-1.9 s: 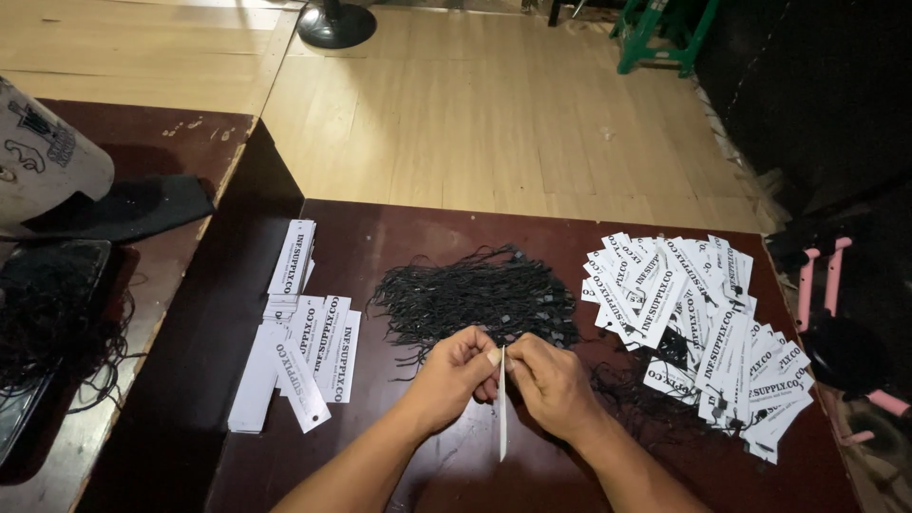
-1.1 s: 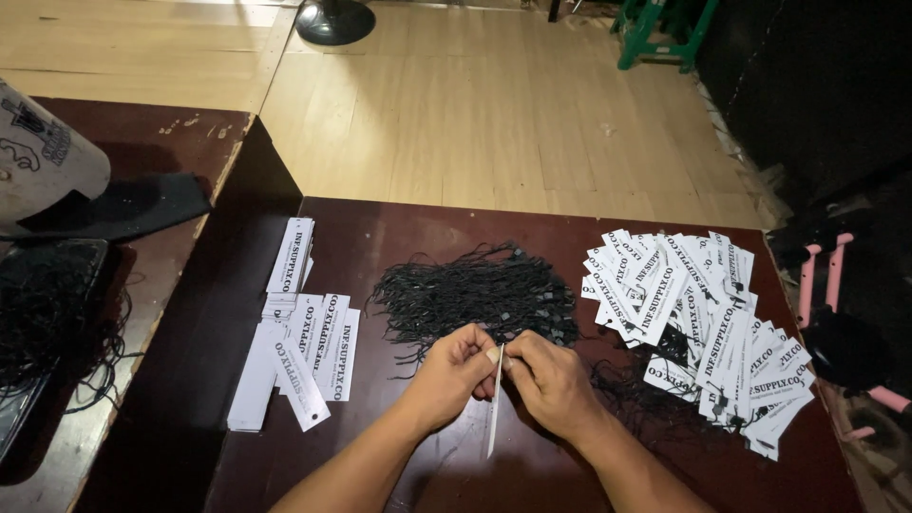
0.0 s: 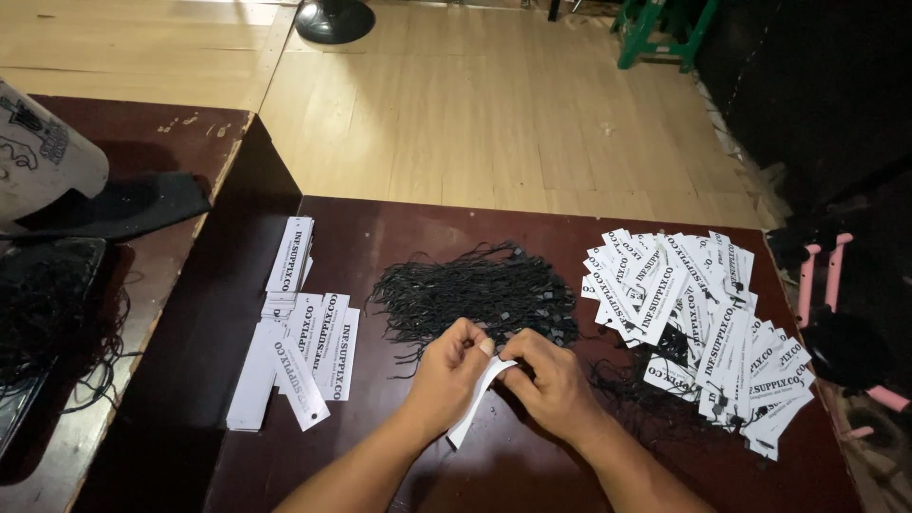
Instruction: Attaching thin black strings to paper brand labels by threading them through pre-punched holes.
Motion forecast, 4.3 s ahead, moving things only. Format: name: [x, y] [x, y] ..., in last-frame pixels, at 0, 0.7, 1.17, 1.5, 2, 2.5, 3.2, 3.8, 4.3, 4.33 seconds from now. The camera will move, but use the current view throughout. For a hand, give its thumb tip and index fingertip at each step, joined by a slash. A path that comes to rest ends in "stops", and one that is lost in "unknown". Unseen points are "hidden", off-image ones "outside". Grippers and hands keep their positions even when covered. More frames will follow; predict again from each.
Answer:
white paper brand label: [477, 400] [473, 412] [468, 372] [496, 322] [495, 317] [499, 311] [501, 307] [512, 302] [539, 282] [539, 282]
thin black string: [497, 352] [493, 355] [472, 347] [503, 362] [499, 359] [509, 364] [512, 367] [513, 360] [544, 341] [546, 340]
left hand: [488, 344]/[483, 355] [486, 342]/[483, 354] [449, 310]/[445, 324] [496, 353]/[497, 346] [478, 338]/[469, 346] [496, 354]/[486, 352] [497, 362]/[483, 374] [489, 349]/[475, 359] [493, 358]/[485, 367] [492, 357]/[485, 366]
right hand: [505, 364]/[507, 360] [505, 367]/[503, 371] [496, 374]/[504, 383] [520, 350]/[519, 356] [524, 341]/[524, 344] [526, 338]/[525, 341] [528, 336]/[527, 340] [535, 328]/[538, 338] [555, 323]/[552, 315] [556, 322]/[553, 314]

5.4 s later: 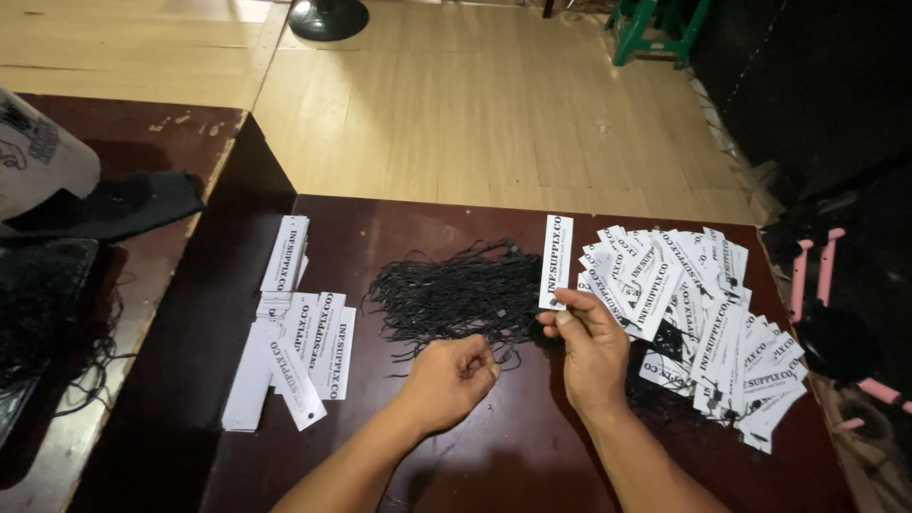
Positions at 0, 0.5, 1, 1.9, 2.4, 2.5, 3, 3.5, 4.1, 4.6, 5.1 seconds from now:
white paper brand label: [556, 262] [584, 259] [641, 267] [732, 308] [720, 318] stops
thin black string: [550, 329] [550, 382] [576, 375] hidden hidden hidden hidden hidden hidden hidden hidden
thin black string: hidden hidden hidden hidden [498, 356] [490, 358] [480, 358] [499, 352] [503, 347] stops
left hand: [493, 369]/[485, 374] [501, 366]/[506, 355] [497, 355]/[504, 320] [495, 355]/[504, 331] [463, 323]/[473, 313] [465, 328]/[477, 317] [463, 333]/[478, 322] [489, 354]/[496, 334] [491, 347]/[493, 344] stops
right hand: [561, 313]/[556, 295] [592, 301]/[590, 294] [639, 295]/[635, 299] [708, 301]/[703, 308] [532, 351]/[526, 348] [525, 359]/[513, 352] [495, 371]/[498, 379] [512, 350]/[509, 352] [520, 343]/[513, 344] stops

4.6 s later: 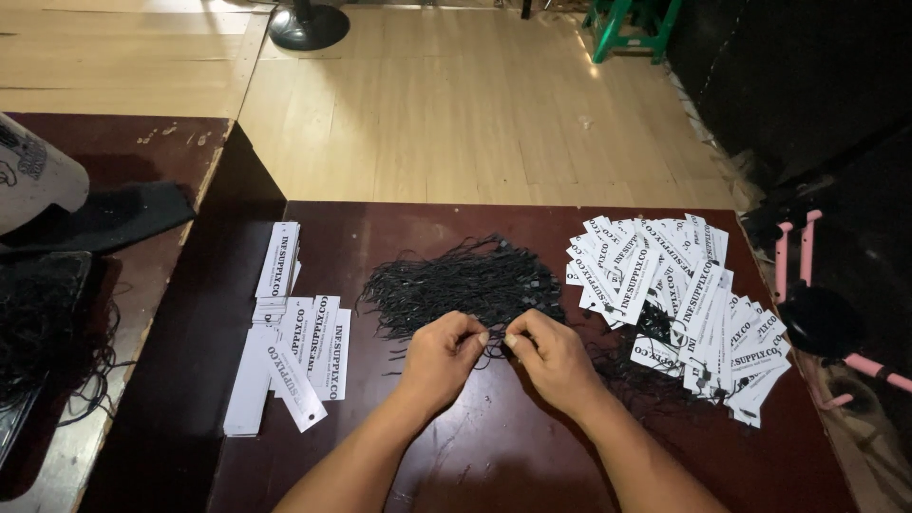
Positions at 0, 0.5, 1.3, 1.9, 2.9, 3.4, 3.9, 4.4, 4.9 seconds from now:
left hand: [484, 339]/[485, 336] [481, 337]/[482, 335] [483, 338]/[483, 336] [483, 338]/[481, 337] [487, 341]/[488, 340] [476, 326]/[480, 326] [494, 338]/[488, 334] [464, 318]/[468, 320] [494, 350]/[496, 337]
right hand: [511, 335]/[509, 337] [513, 335]/[507, 339] [518, 336]/[508, 336] [521, 337]/[509, 334] [536, 317]/[528, 320] [522, 333]/[514, 328] [511, 348]/[503, 353] [535, 341]/[535, 355] [501, 350]/[505, 337]

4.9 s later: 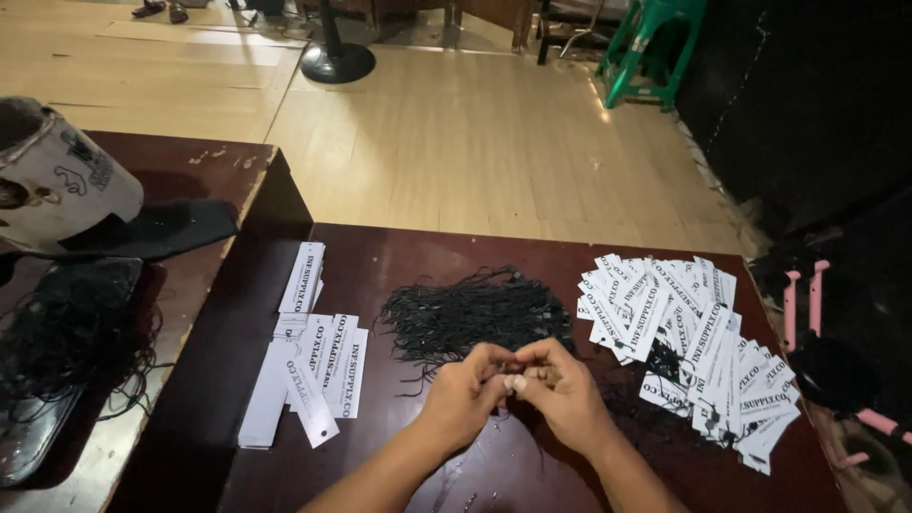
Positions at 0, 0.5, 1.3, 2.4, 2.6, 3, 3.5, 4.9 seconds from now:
white paper brand label: [306, 395] [306, 395] [306, 395] [276, 372] [273, 361] [379, 359] [488, 383] [492, 389]
thin black string: [509, 379] [502, 379] [497, 390] [495, 399] [494, 399] [489, 402] [521, 400] [522, 393]
left hand: [507, 378]/[510, 365] [501, 373]/[506, 355] [469, 350]/[461, 343] [301, 370]/[290, 377] [291, 360]/[293, 371] [363, 346]/[350, 324] [480, 354]/[463, 373] [511, 370]/[519, 361]
right hand: [514, 378]/[518, 366] [505, 385]/[509, 394] [504, 378]/[505, 387] [498, 379]/[502, 391] [499, 381]/[500, 387] [494, 388]/[491, 399] [520, 363]/[521, 372] [525, 358]/[524, 367]

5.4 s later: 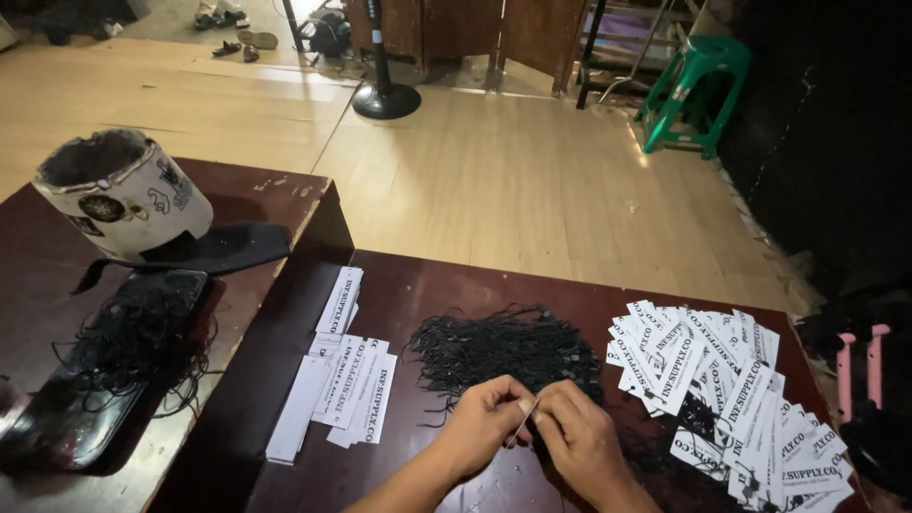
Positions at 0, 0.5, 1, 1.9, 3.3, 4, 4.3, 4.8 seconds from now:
white paper brand label: [519, 425] [509, 449] [509, 450] [509, 448] [561, 365] [557, 362] [570, 356] [602, 344]
thin black string: [536, 415] [533, 416] [533, 410] [528, 402] [541, 422] [522, 414] [532, 415] [576, 406]
left hand: [529, 402]/[531, 410] [528, 406]/[526, 417] [530, 406]/[523, 416] [526, 397]/[522, 410] [535, 423]/[531, 409] [499, 372]/[487, 386] [499, 374]/[486, 389] [533, 415]/[515, 426]
right hand: [541, 408]/[543, 420] [537, 413]/[537, 425] [537, 411]/[540, 421] [536, 418]/[531, 389] [554, 398]/[560, 409] [553, 398]/[558, 408] [564, 391]/[568, 402] [596, 377]/[596, 390]

